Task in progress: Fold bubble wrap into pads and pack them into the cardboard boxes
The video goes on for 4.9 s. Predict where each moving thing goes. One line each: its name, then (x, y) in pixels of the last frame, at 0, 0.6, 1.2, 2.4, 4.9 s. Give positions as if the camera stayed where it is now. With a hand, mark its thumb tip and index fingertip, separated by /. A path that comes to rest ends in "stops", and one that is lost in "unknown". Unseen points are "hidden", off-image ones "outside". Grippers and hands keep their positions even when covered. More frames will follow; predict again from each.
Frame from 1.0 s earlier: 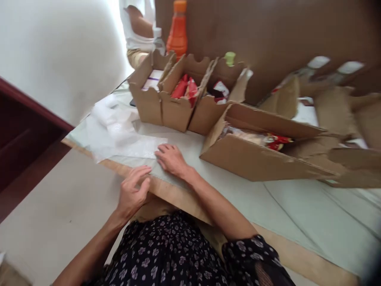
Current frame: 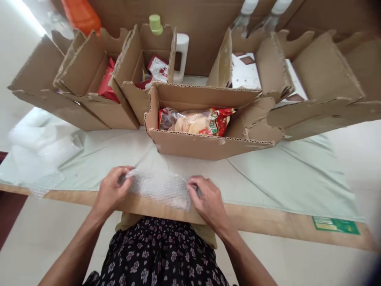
bubble wrap strip: (160, 188) (134, 182) (135, 172) (140, 177) (227, 141)
left hand: (129, 174)/(128, 175) (153, 225)/(150, 198) (137, 185)/(139, 171) (135, 183)/(139, 175) (173, 159)/(164, 135)
right hand: (188, 184)/(185, 183) (161, 197)/(158, 192) (155, 194)/(146, 187) (150, 185)/(146, 176) (224, 162)/(229, 154)

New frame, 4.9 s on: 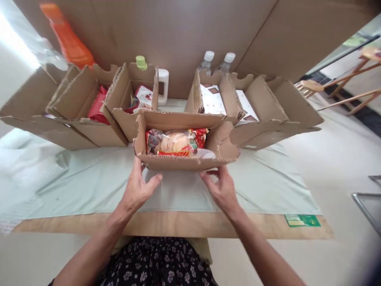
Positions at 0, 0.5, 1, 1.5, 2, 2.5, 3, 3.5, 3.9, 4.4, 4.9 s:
cardboard box with red and yellow snack bag: (182, 145) (166, 177) (179, 155) (189, 147) (180, 127) (176, 99) stops
cardboard box with maroon and white pouch: (137, 102) (137, 102) (137, 102) (137, 102) (137, 102) (137, 102) (137, 102) (138, 112) (177, 176) (182, 168) (188, 144)
bubble wrap strip: (205, 154) (197, 184) hidden hidden hidden hidden hidden hidden hidden hidden hidden
left hand: (160, 173)/(152, 151) (133, 213)/(122, 190) (163, 173)/(149, 148) (170, 182)/(167, 157) (161, 162)/(162, 146) (161, 144)/(160, 138) (139, 186)/(145, 178) (122, 196)/(122, 185) (126, 202)/(108, 179) (142, 192)/(135, 170) (132, 191)/(134, 175)
right hand: (204, 173)/(209, 166) (194, 200)/(197, 198) (205, 209)/(211, 191) (196, 191)/(206, 174) (191, 158)/(191, 159) (190, 158)/(186, 158) (174, 145)/(169, 138) (147, 130)/(147, 131) (230, 196)/(228, 174) (197, 197)/(202, 187) (200, 185)/(204, 172)

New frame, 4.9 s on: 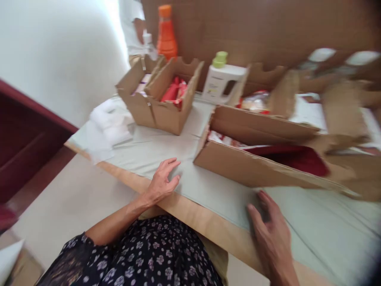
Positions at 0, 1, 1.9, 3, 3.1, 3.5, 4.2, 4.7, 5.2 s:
bubble wrap strip: hidden (131, 150) (196, 196) (211, 197) (206, 196) (210, 196) (185, 192) (171, 180) (171, 178)
left hand: (176, 176)/(181, 163) (122, 162)/(121, 156) (174, 182)/(175, 181) (186, 195)/(194, 181) (186, 197)/(195, 183) (186, 199)/(193, 185) (168, 175)/(178, 178) (159, 200)/(163, 198) (159, 192)/(159, 176)
right hand: (248, 202)/(255, 191) (211, 206)/(208, 199) (228, 212)/(224, 213) (227, 217)/(226, 202) (206, 209)/(202, 195) (237, 233)/(233, 216) (190, 228)/(184, 225) (167, 218)/(173, 194) (173, 207)/(172, 198)

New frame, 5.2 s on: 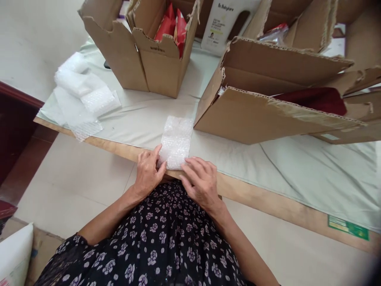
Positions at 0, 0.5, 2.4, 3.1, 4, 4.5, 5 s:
cardboard box with maroon and white pouch: (274, 95) (274, 95) (274, 95) (275, 95) (292, 132) (310, 138) (188, 104)
bubble wrap strip: (176, 145) (175, 150) outside hidden (279, 147) (280, 158) (203, 106)
left hand: (164, 160)/(162, 144) (166, 162)/(170, 157) (236, 115)/(280, 83) (230, 113)/(252, 109) (244, 160)/(226, 115) (228, 172)/(212, 122) (178, 165)/(151, 137)
right hand: (181, 172)/(180, 163) (184, 165)/(181, 158) outside unknown

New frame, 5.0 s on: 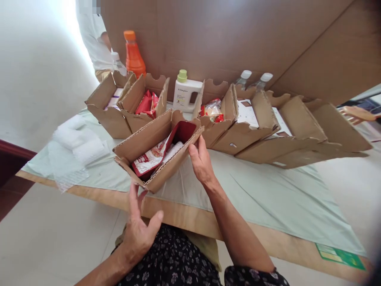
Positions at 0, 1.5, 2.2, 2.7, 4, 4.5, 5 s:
cardboard box with maroon and white pouch: (160, 153) (180, 106) stops
cardboard box with bright red bag: (146, 103) (146, 103) (141, 120) (188, 181) (220, 148) stops
bubble wrap strip: (174, 151) (188, 106) stops
bubble wrap strip: (90, 151) (90, 151) (90, 151) (90, 151) (124, 164) (181, 208) (188, 209)
left hand: (157, 206)/(132, 181) (178, 169)/(179, 150) (134, 187)/(124, 172) (152, 200)/(142, 178) (103, 167)/(109, 165) (162, 197)/(168, 199) unknown
right hand: (191, 145)/(193, 128) (188, 155)/(185, 151) (155, 138)/(149, 139) (241, 216)/(242, 189) (223, 195)/(230, 184) (199, 200)/(196, 190) (210, 208)/(206, 202)

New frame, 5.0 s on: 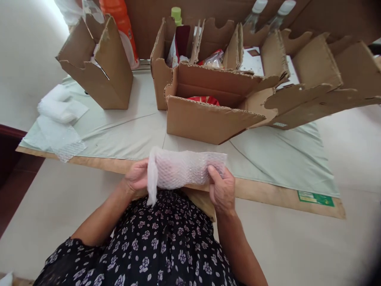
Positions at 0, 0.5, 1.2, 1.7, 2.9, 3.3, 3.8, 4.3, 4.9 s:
bubble wrap strip: (186, 168) (180, 160) (160, 155) (151, 151) (149, 152) (155, 157) (155, 162) (152, 169) (322, 77)
right hand: (207, 165)/(203, 161) (197, 169)/(201, 159) (181, 176)/(181, 178) (163, 175)/(159, 186) (163, 167)/(159, 161) (163, 170)/(157, 165) (162, 167)/(158, 157) (161, 169)/(155, 163) (311, 105)/(303, 94)

